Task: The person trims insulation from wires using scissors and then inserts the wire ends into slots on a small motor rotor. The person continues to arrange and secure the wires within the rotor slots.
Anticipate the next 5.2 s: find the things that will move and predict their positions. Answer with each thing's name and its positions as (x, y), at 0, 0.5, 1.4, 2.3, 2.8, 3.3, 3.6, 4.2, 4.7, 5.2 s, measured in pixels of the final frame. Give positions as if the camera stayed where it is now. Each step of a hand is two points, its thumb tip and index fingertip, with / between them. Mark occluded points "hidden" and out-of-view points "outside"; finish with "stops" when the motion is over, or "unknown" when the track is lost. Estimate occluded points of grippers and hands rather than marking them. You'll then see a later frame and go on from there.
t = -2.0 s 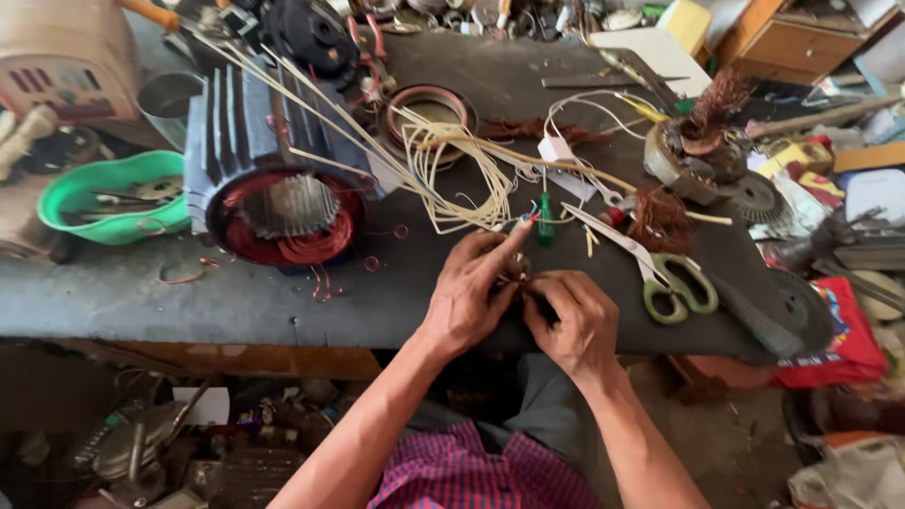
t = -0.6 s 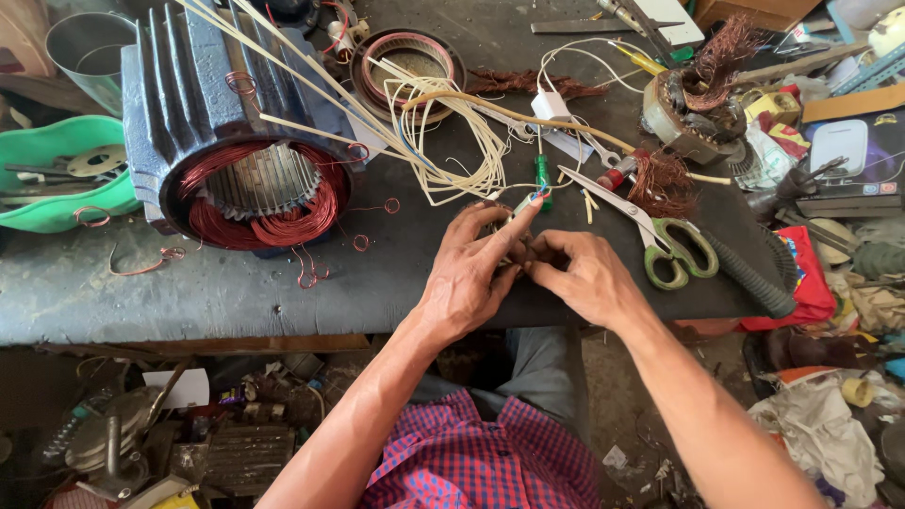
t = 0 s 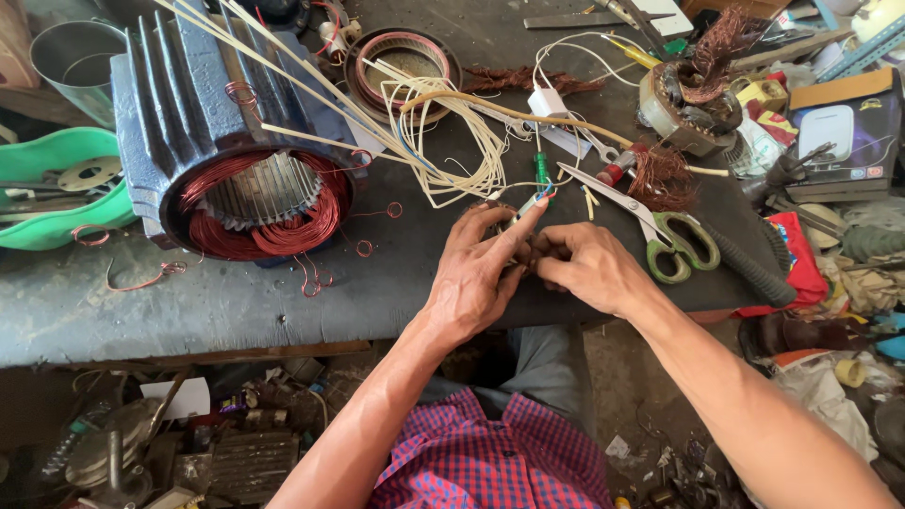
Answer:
right hand: (542, 267)/(541, 266) (551, 271)/(549, 254) (541, 274)/(544, 267) (544, 274)/(543, 265) (540, 267)/(538, 277) (546, 276)/(543, 262) (539, 277)/(543, 264) (539, 271)/(539, 285) (545, 274)/(553, 259) (542, 273)/(542, 279)

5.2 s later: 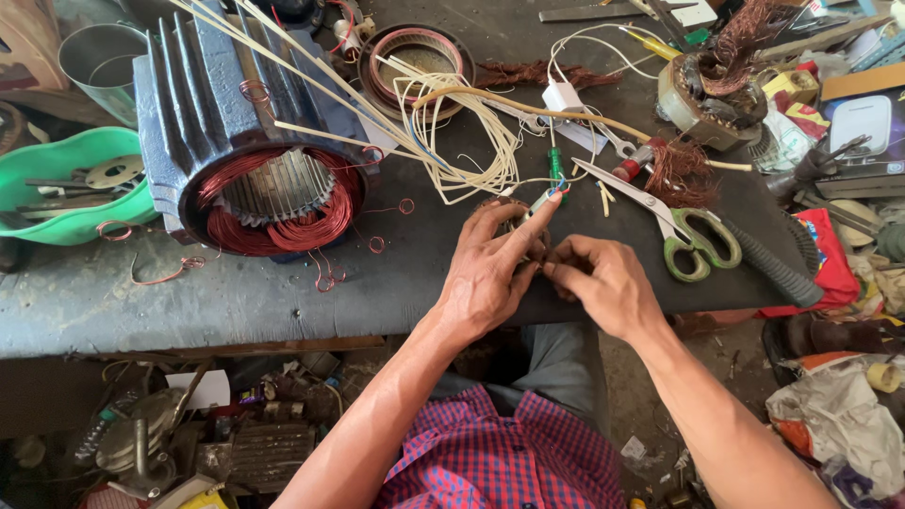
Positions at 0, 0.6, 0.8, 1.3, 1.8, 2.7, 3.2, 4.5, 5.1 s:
left hand: (532, 266)/(552, 196) (531, 266)/(551, 195) (533, 267)/(554, 196) (535, 267)/(555, 195) (535, 266)/(555, 195) (526, 268)/(548, 193) (528, 270)/(550, 198) (498, 256)/(495, 178) (490, 241)/(476, 161)
right hand: (554, 269)/(554, 276) (549, 273)/(558, 260) (550, 269)/(558, 262) (559, 272)/(565, 256) (552, 266)/(558, 263) (551, 274)/(550, 261) (552, 273)/(549, 258) (518, 252)/(525, 234) (534, 237)/(531, 221)

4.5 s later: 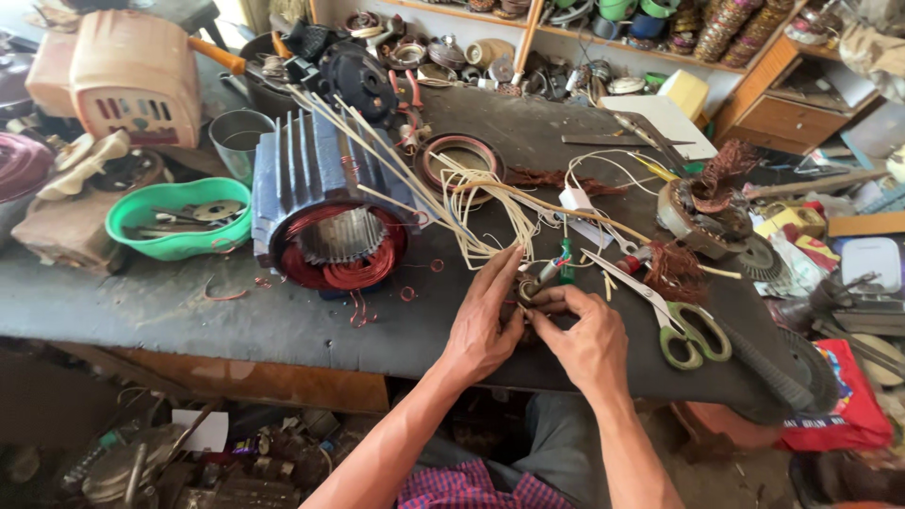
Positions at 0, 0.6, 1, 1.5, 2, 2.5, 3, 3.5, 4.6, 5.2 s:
left hand: (514, 315)/(517, 248) (508, 303)/(503, 237) (510, 301)/(500, 236) (514, 303)/(508, 236) (513, 303)/(516, 240) (515, 304)/(511, 239) (513, 303)/(512, 238) (513, 302)/(510, 237) (517, 310)/(516, 246) (521, 313)/(518, 246)
right hand: (531, 313)/(538, 299) (545, 302)/(543, 289) (527, 306)/(533, 291) (534, 306)/(536, 294) (532, 306)/(534, 295) (540, 315)/(539, 300) (532, 313)/(536, 297) (529, 315)/(537, 294) (544, 328)/(547, 311) (550, 337)/(548, 310)

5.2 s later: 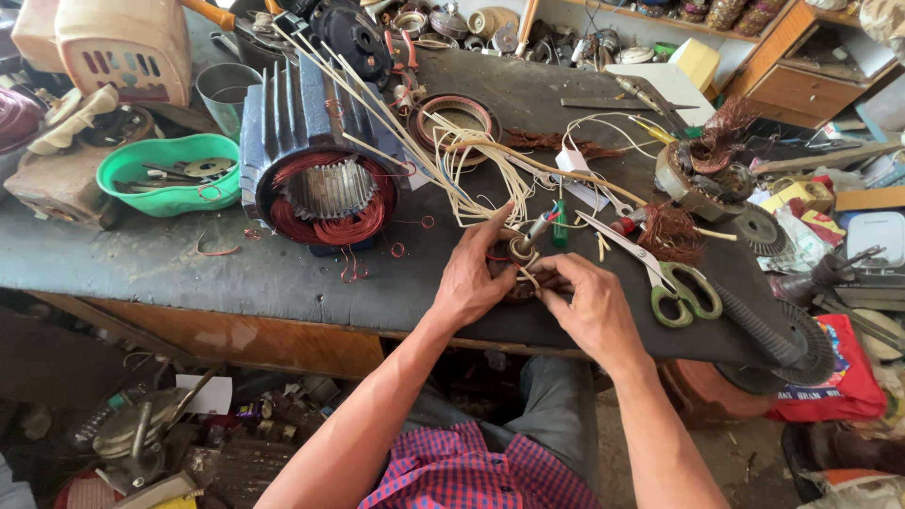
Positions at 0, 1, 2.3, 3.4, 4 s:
left hand: (513, 269)/(510, 200) (513, 270)/(507, 200) (486, 241)/(498, 194) (509, 274)/(503, 198) (519, 296)/(518, 206)
right hand: (540, 291)/(539, 264) (544, 287)/(545, 274) (510, 281)/(509, 265) (533, 285)/(532, 277) (556, 278)/(566, 261)

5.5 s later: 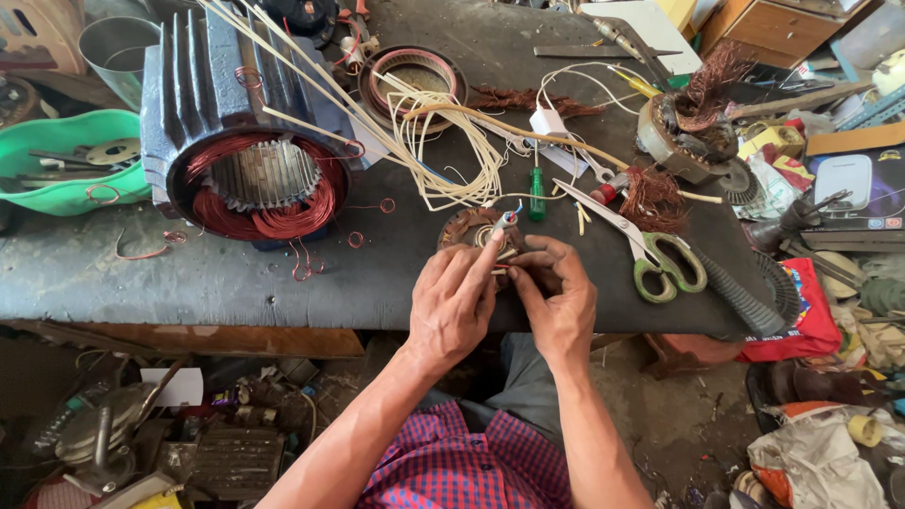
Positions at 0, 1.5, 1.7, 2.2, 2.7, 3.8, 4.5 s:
left hand: (490, 274)/(497, 230) (491, 270)/(482, 209) (489, 271)/(483, 210) (488, 272)/(483, 211) (489, 274)/(481, 212) (478, 260)/(466, 169) (473, 257)/(473, 166)
right hand: (515, 271)/(529, 241) (527, 264)/(527, 250) (529, 262)/(532, 246) (537, 262)/(538, 253) (509, 281)/(509, 262) (514, 252)/(510, 238) (552, 254)/(548, 246)

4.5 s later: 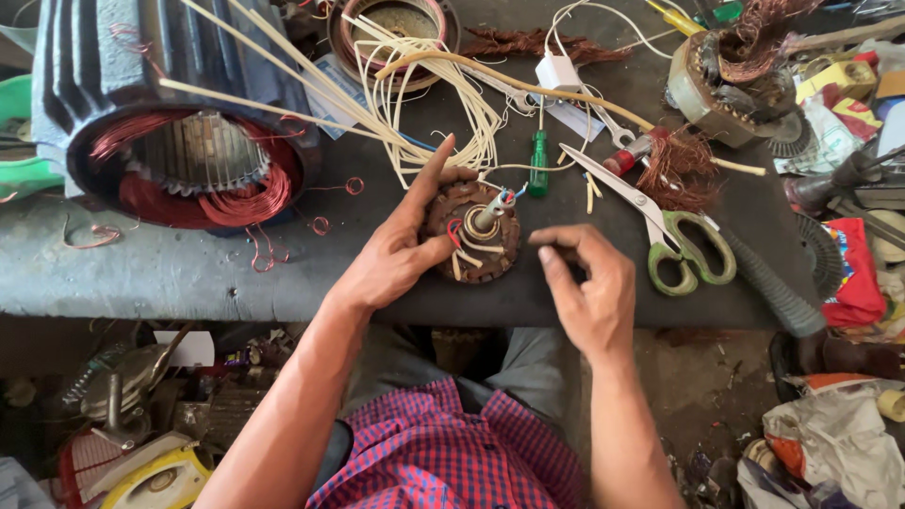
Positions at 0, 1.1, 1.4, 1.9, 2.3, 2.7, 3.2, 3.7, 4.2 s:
small brown motor rotor with metal shaft and lead wires: (474, 233) (480, 224) (478, 223) (474, 226) (474, 230) (469, 232) (451, 232) (443, 235) (447, 239)
left hand: (450, 250)/(450, 138) (455, 233)/(451, 171) (452, 240)/(451, 177) (440, 234)/(446, 173) (440, 237)/(445, 175) (436, 232)/(441, 179) (428, 224)/(433, 170) (437, 234)/(438, 162) (446, 255)/(442, 166)
right hand: (545, 247)/(541, 236) (514, 259)/(525, 231) (512, 261)/(522, 234) (512, 263)/(524, 237) (512, 266)/(523, 239) (528, 240)/(531, 215) (479, 205)/(475, 183) (473, 217)/(473, 194) (460, 252)/(459, 237)

